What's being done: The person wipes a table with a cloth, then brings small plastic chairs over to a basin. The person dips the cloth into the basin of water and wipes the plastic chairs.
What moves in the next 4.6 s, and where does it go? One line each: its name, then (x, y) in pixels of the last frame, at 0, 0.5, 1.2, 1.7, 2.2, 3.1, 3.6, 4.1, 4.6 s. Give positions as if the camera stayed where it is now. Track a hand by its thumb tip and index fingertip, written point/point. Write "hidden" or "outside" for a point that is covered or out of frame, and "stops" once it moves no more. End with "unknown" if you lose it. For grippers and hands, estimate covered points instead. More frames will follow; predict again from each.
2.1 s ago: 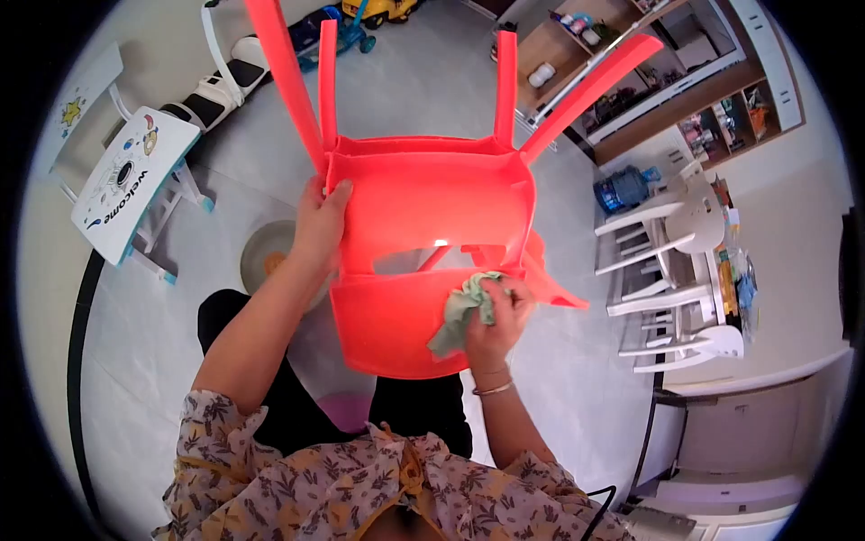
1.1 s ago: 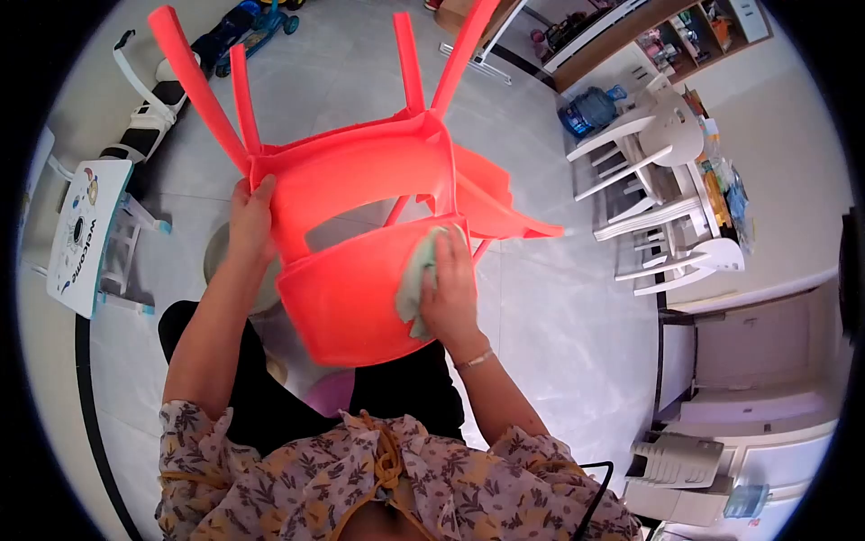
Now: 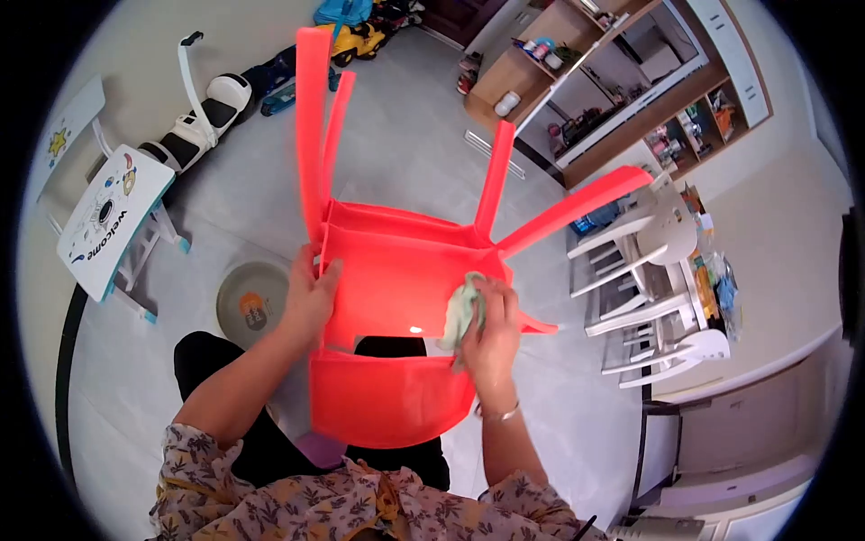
red plastic chair: (403, 295) (445, 274) (415, 309) (420, 326) (416, 319) (389, 327) (350, 331) (399, 331) (391, 350)
light green cloth: (462, 311) (374, 308) (482, 328) (487, 366) (493, 394) (525, 376) (524, 379) (654, 218) (557, 318)
left hand: (336, 259)/(331, 245) (334, 262)/(331, 244) (358, 284)/(355, 256) (357, 275)/(354, 255) (352, 274)/(356, 260) (332, 268)/(341, 250) (315, 270)/(328, 267) (338, 280)/(344, 269) (345, 289)/(350, 277)
right hand: (473, 302)/(475, 278) (359, 273)/(348, 255) (492, 307)/(485, 291) (498, 339)/(508, 339) (493, 390)/(508, 391) (540, 351)/(532, 338) (522, 362)/(563, 339) (678, 192)/(686, 170) (562, 325)/(577, 297)

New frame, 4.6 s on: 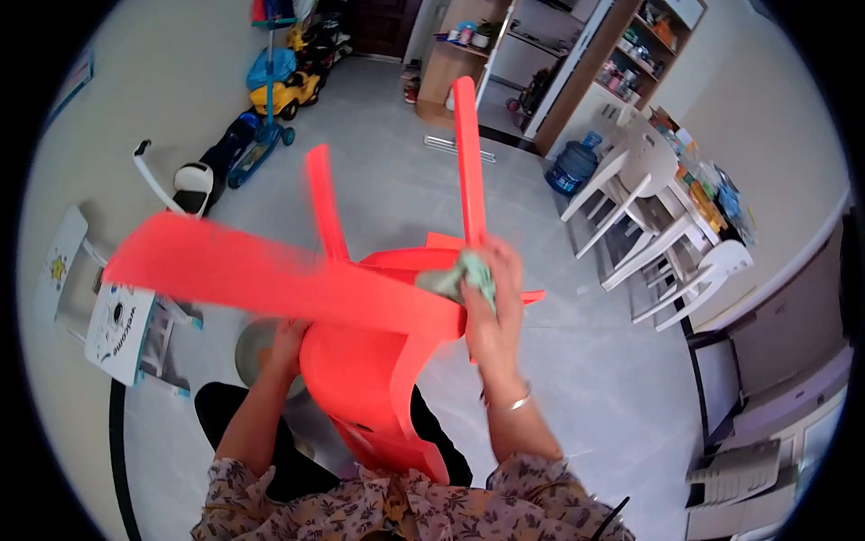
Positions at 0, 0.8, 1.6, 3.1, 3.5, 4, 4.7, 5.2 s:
red plastic chair: (368, 354) (380, 350) (388, 343) outside outside (161, 512) (134, 497) (119, 471)
light green cloth: (459, 277) (402, 274) (344, 328) (217, 536) (186, 525) (163, 468) (185, 384) (277, 328)
left hand: (309, 313)/(316, 302) (313, 320)/(319, 313) (286, 307)/(294, 303) outside outside outside outside (168, 504)/(168, 522)
right hand: (468, 283)/(473, 251) (409, 288)/(421, 232) (319, 370)/(295, 351) (177, 522)/(182, 522) (147, 489)/(159, 505) (131, 445)/(131, 439) (159, 337)/(155, 351) (259, 278)/(256, 289)

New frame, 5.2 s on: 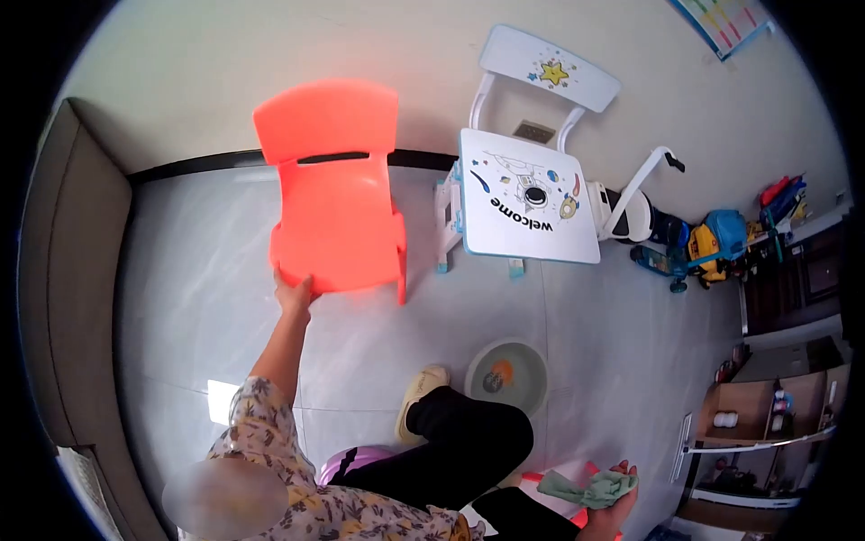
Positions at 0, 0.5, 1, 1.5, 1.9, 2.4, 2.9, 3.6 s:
red plastic chair: (335, 203) (384, 161) (371, 167) (355, 163) stops
red plastic chair: (574, 511) (574, 511) (574, 511) (600, 505) (632, 493) (633, 423) (600, 466) (562, 472)
light green cloth: (595, 488) (607, 517) outside outside outside outside outside outside
left hand: (311, 273)/(281, 262) (352, 215)/(321, 205) (337, 202)/(327, 191) (623, 452)/(623, 426) (635, 491)/(616, 480) (609, 498)/(636, 469) (571, 531)/(596, 516) (539, 532)/(571, 507)
right hand: (636, 467)/(626, 463) (625, 510)/(633, 497) outside outside outside outside outside outside/(614, 539)

